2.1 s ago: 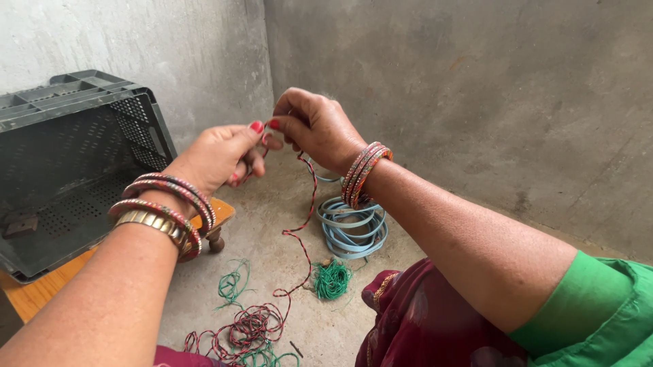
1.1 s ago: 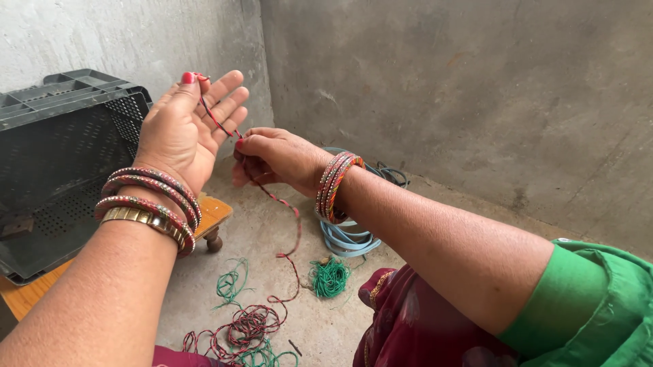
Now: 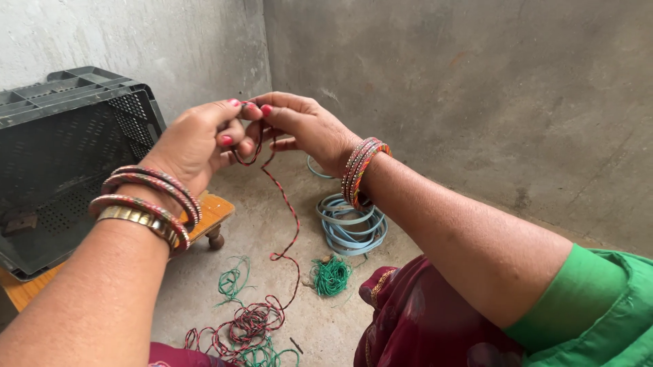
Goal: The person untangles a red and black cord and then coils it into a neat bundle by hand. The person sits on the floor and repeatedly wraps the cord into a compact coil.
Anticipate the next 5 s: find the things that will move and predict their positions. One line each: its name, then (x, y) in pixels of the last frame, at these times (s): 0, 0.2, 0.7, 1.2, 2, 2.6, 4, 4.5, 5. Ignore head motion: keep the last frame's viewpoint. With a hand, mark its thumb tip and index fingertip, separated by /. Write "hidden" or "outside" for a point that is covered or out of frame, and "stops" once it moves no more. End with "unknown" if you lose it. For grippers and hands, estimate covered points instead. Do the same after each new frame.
red and black cord: (290, 245) (272, 241) (274, 238) (271, 238) (277, 236) (289, 242) (305, 247) (270, 239) (280, 236)
left hand: (235, 102)/(251, 121) (236, 103)/(251, 126) (257, 118)/(270, 132) (247, 100)/(264, 109) (246, 97)/(274, 106) (216, 77)/(228, 86) (263, 122)/(269, 144) (182, 64)/(195, 72) (235, 99)/(228, 114)
right hand: (268, 109)/(247, 110) (262, 108)/(250, 124) (266, 112)/(257, 118) (266, 97)/(254, 110) (273, 92)/(260, 99) (257, 116)/(253, 133) (280, 115)/(272, 112) (251, 170)/(252, 180) (239, 149)/(244, 150)

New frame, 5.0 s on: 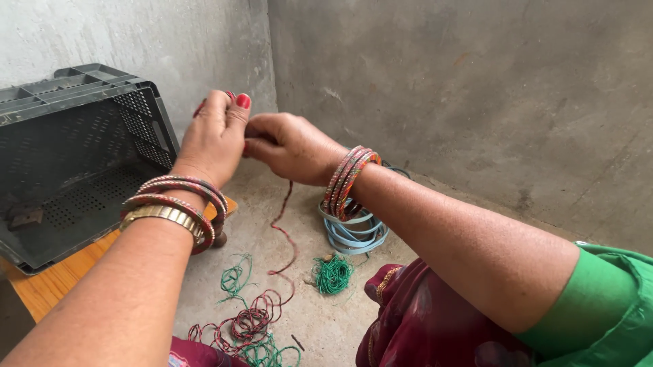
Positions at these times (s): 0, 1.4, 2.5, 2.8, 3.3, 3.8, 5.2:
red and black cord: (284, 232) (301, 239) (291, 238) (299, 238) (307, 239) (312, 238) (304, 238)
left hand: (241, 95)/(233, 111) (203, 76)/(216, 89) (260, 102)/(275, 128) (253, 116)/(267, 140) (260, 133)/(272, 145) (269, 137)/(277, 150) (273, 125)/(288, 130)
right hand: (244, 145)/(249, 147) (238, 166)/(242, 162) (270, 146)/(270, 156) (283, 172)/(286, 178) (297, 181)/(298, 187) (299, 185)/(303, 184) (295, 181)/(302, 187)

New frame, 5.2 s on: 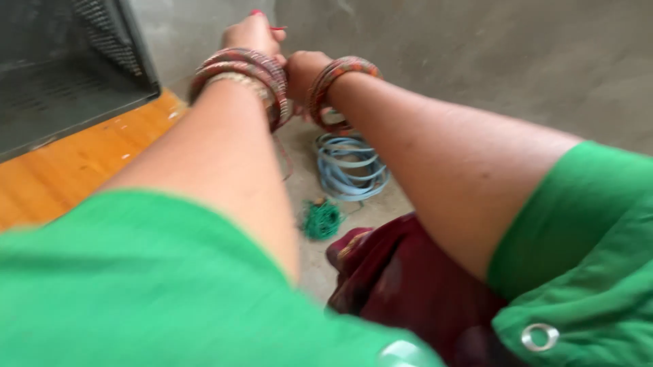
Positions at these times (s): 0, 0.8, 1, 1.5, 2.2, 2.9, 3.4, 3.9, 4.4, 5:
red and black cord: (288, 166) (280, 145) (296, 137) (292, 138) (275, 150) (277, 150) (309, 181) (286, 159) (293, 158) (290, 150)
left hand: (261, 25)/(278, 34) (226, 2)/(236, 1) outside outside/(245, 8) outside/(317, 15) outside/(214, 4) (277, 47)/(267, 70) (311, 49)/(305, 86) (285, 37)/(300, 50) (281, 9)/(295, 33)
right hand: (282, 100)/(290, 108) (267, 75)/(271, 90) (269, 73)/(271, 82) (272, 54)/(270, 64) (315, 27)/(306, 24) (237, 62)/(236, 72) (290, 71)/(283, 68) (319, 66)/(317, 58) (313, 39)/(316, 45) (283, 46)/(301, 28)

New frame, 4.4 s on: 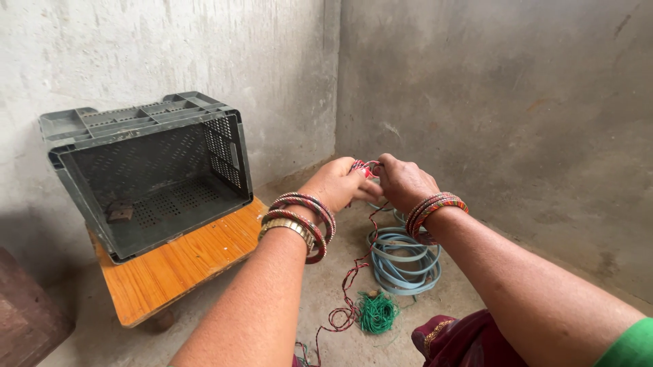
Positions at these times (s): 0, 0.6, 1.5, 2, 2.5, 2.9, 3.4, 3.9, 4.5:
red and black cord: (361, 262) (359, 255) (328, 295) (316, 267) (329, 253) (334, 262) (342, 253) (348, 250) (353, 254)
left hand: (360, 171)/(370, 178) (359, 156)/(368, 169) (324, 128)/(330, 128) (268, 129)/(263, 124) (320, 182)/(318, 185) (338, 178)/(331, 186) (344, 156)/(346, 178) (277, 128)/(287, 140) (289, 159)/(297, 156)
right hand: (379, 169)/(381, 170) (356, 174)/(369, 159) (334, 181)/(333, 186) (295, 206)/(294, 215) (337, 180)/(335, 173) (350, 175)/(348, 174) (348, 186)/(351, 176) (330, 211)/(332, 214) (344, 197)/(344, 196)

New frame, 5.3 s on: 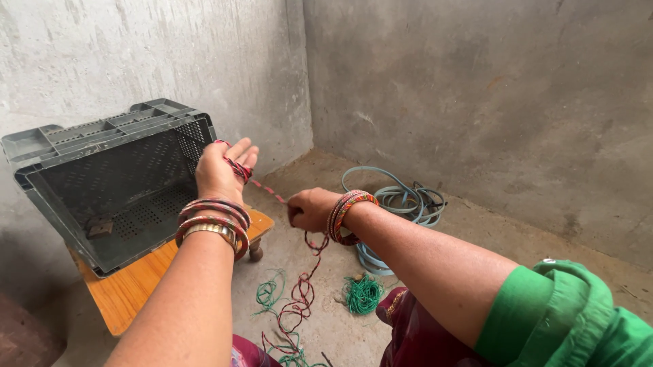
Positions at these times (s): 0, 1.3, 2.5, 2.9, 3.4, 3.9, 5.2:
red and black cord: (316, 248) (330, 248) (325, 247) (337, 251) (323, 250) (322, 248) (334, 252)
left hand: (222, 146)/(231, 144) (254, 130)/(262, 151) (159, 158)/(186, 158) (158, 162)/(185, 158) (169, 150)/(191, 152) (198, 136)/(197, 146) (289, 150)/(297, 171)
right hand: (297, 221)/(295, 222) (308, 171)/(311, 169) (304, 160)/(300, 174) (315, 195)/(304, 203) (278, 203)/(290, 203) (291, 172)/(293, 173) (299, 147)/(301, 149)

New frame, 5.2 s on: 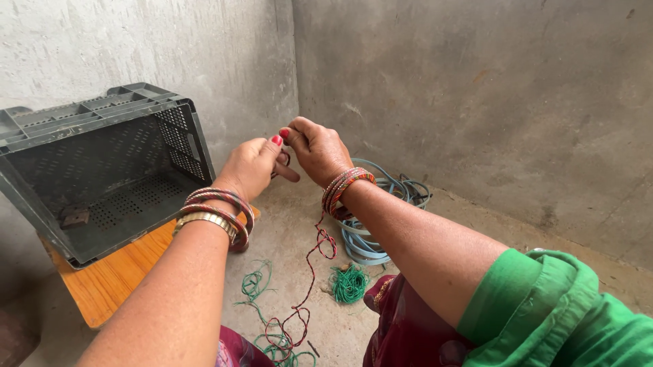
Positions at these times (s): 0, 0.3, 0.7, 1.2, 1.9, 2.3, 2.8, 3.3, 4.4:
red and black cord: (321, 240) (313, 235) (315, 238) (316, 219) (296, 236) (291, 221) (329, 229) (312, 220) (321, 230)
left hand: (277, 135)/(284, 158) (263, 124)/(278, 144) (225, 99)/(248, 113) (198, 99)/(222, 108) (155, 120)/(166, 116) (185, 111)/(190, 115) (232, 122)/(218, 129) (160, 125)/(167, 129) (296, 150)/(289, 169)
right hand: (286, 132)/(289, 134) (289, 128)/(285, 136) (272, 161)/(272, 174) (305, 155)/(300, 156) (273, 209)/(257, 219) (264, 169)/(261, 173) (303, 112)/(306, 110) (262, 169)/(263, 170) (290, 126)/(300, 139)

